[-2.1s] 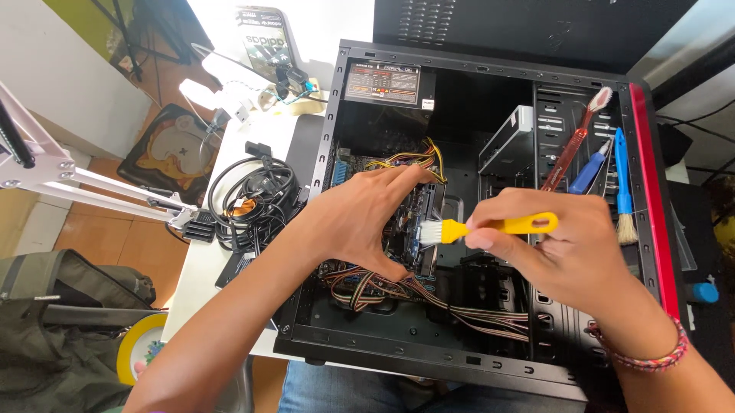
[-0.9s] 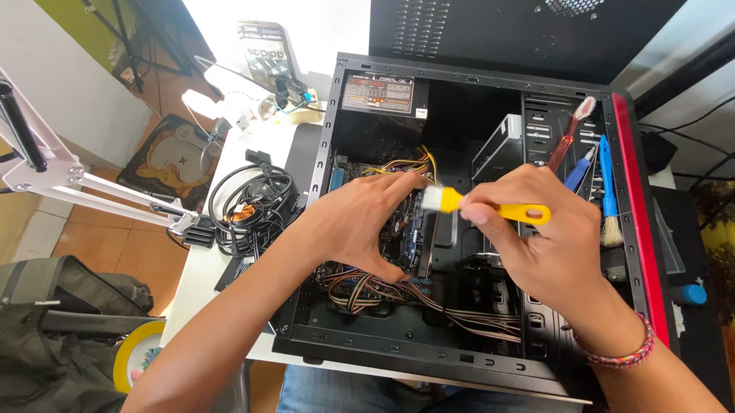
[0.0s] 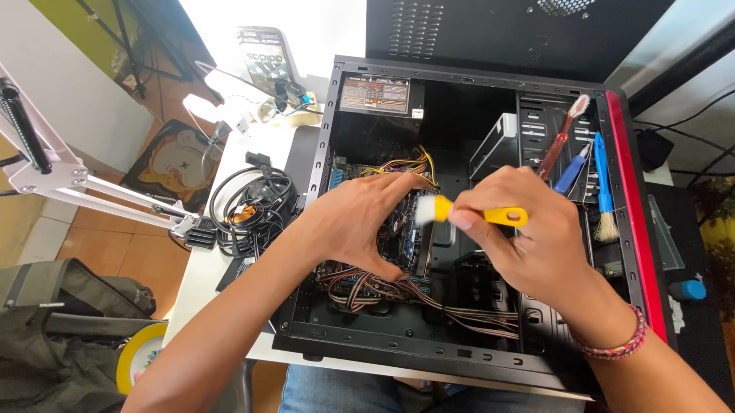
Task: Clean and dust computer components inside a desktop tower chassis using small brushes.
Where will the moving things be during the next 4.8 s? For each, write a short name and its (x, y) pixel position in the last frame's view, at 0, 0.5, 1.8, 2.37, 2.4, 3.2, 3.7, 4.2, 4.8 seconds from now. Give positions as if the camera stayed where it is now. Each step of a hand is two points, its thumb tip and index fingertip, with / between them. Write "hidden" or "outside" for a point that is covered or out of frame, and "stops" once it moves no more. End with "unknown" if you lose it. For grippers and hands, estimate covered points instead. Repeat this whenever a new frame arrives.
yellow brush with white bristles: (472, 212) (474, 211) (496, 192) (492, 194) (491, 191) (454, 241) (472, 233) (477, 212) (474, 208)
right hand: (449, 215)/(459, 211) (456, 209)/(463, 206) (482, 187)/(472, 189) (486, 190)/(470, 191) (484, 189)/(470, 187) (438, 243)/(433, 243) (461, 229)/(451, 238) (463, 210)/(453, 210) (461, 205)/(451, 200)

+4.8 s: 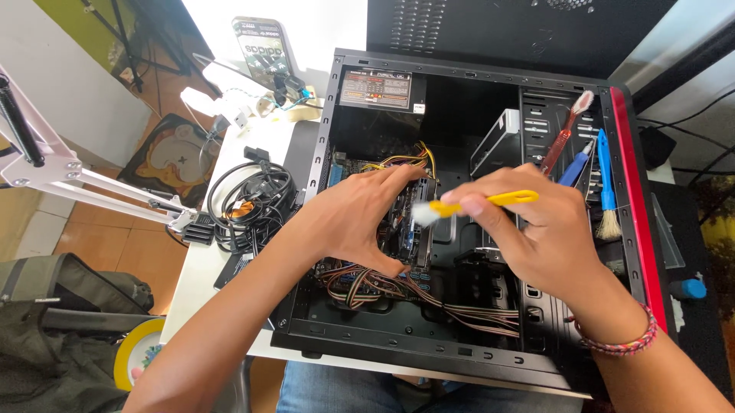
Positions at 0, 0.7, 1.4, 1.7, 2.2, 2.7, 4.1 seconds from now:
yellow brush with white bristles: (475, 204) (484, 196) (503, 182) (475, 205) (465, 213) (469, 201) (502, 172)
right hand: (463, 202)/(453, 196) (478, 194)/(459, 189) (487, 171)/(476, 167) (453, 200)/(454, 199) (434, 217)/(454, 207) (442, 200)/(456, 193) (498, 165)/(484, 165)

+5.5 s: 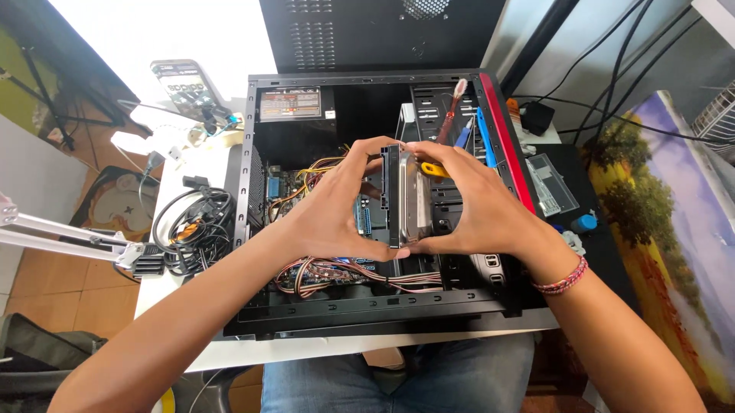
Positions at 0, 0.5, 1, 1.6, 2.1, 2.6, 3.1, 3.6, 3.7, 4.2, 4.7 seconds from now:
yellow brush with white bristles: (441, 171) (465, 185) (466, 204) (479, 203) (480, 180) (452, 163) (453, 172) (464, 170) (463, 176) (468, 202) (491, 202)
silver hard disk drive: (408, 196) (441, 210) (453, 232) (467, 233) stops
left hand: (404, 255)/(399, 141) (423, 265)/(421, 163) (413, 283)/(423, 197) (428, 282)/(431, 193) (420, 271)/(424, 184) (402, 199)/(405, 172) (391, 225)/(404, 203) (413, 249)/(394, 218) (414, 247)/(397, 218) (415, 247)/(407, 218) (417, 248)/(398, 217)
right hand: (410, 253)/(414, 145) (456, 257)/(448, 176) (471, 268)/(455, 190) (483, 271)/(464, 193) (473, 185)/(453, 167) (444, 172)/(435, 170) (454, 167)/(443, 179) (461, 163)/(451, 170) (458, 173)/(451, 182) (463, 200)/(457, 195) (489, 197)/(485, 193)

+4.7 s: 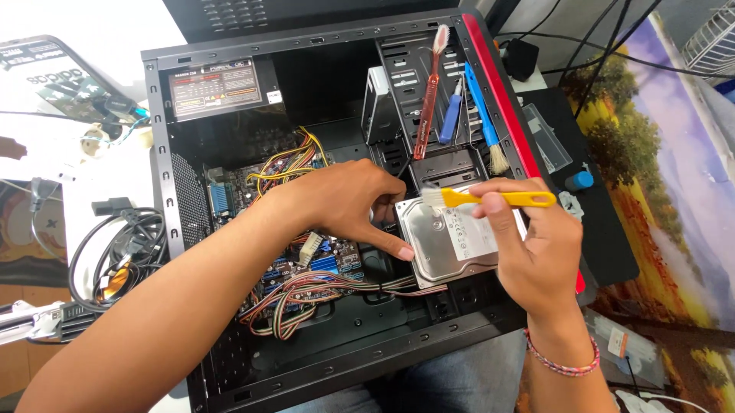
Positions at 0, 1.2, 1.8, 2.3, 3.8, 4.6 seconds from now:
yellow brush with white bristles: (488, 198) (515, 188) (541, 186) (554, 189) (558, 196) (546, 190)
left hand: (405, 265)/(374, 221) (406, 260)/(377, 217) (405, 260)/(374, 216) (403, 258)/(381, 216) (458, 284)/(469, 166) (441, 270)/(465, 154)
right hand: (485, 194)/(478, 187) (522, 187)/(506, 181) (549, 180)/(531, 176) (559, 181)/(547, 178) (555, 186)/(542, 190) (540, 185)/(532, 177)

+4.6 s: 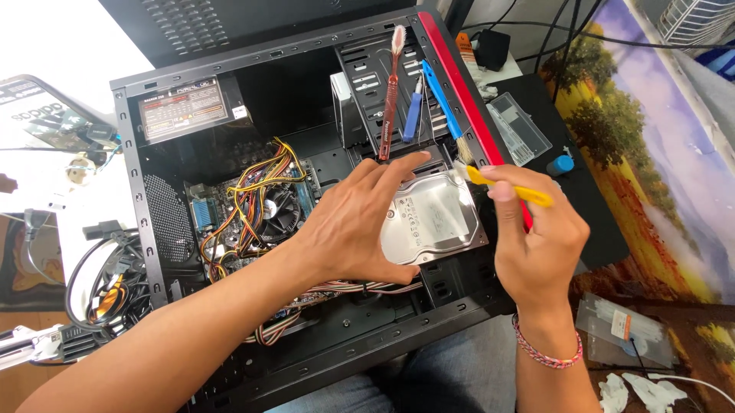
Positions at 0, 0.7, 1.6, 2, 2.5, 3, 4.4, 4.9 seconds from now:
yellow brush with white bristles: (503, 184) (487, 192) (384, 230) (402, 243) (413, 270) (425, 273) (431, 274) (442, 263)
silver hard disk drive: (423, 220) (408, 224) stops
left hand: (411, 269)/(422, 154) (358, 245)/(373, 162) (341, 247)/(339, 209) (341, 249)/(340, 210) (342, 254)/(339, 208) (347, 262)/(336, 208) (348, 267)/(339, 205) (350, 271)/(349, 199)
right hand: (496, 179)/(490, 171) (476, 186)/(472, 174) (383, 243)/(371, 230) (403, 246)/(387, 241) (414, 273)/(398, 264) (429, 274)/(410, 267) (419, 272)/(400, 264) (430, 254)/(414, 248)

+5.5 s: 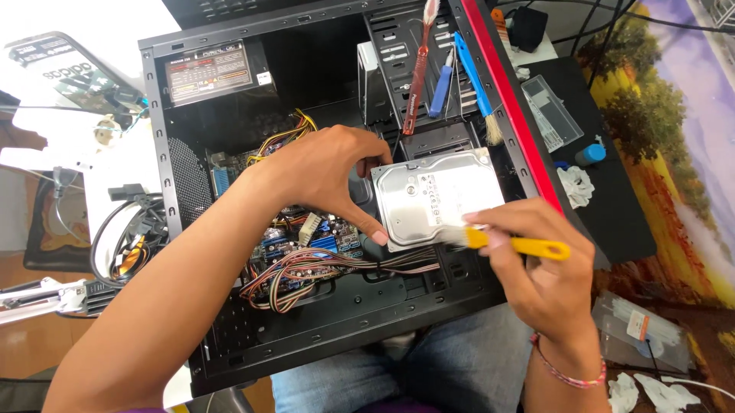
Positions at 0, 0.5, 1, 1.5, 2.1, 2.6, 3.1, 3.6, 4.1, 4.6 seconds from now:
yellow brush with white bristles: (504, 242) (496, 259) (483, 273) (494, 258) (511, 242) (512, 252) (500, 252) (440, 249) (455, 245) (512, 237)
left hand: (374, 248)/(378, 170) (372, 245)/(379, 169) (371, 244)/(380, 168) (372, 245)/(380, 169) (375, 245)/(384, 167) (376, 245)/(386, 166) (375, 243)/(381, 169) (370, 242)/(380, 171) (366, 244)/(377, 174) (389, 247)/(413, 148)
right hand: (493, 227)/(479, 217) (470, 246)/(460, 235) (465, 272)/(474, 253) (484, 253)/(487, 235) (500, 241)/(501, 227) (498, 248)/(498, 238) (486, 249)/(481, 238) (427, 248)/(421, 239) (450, 239)/(433, 221) (505, 233)/(500, 214)

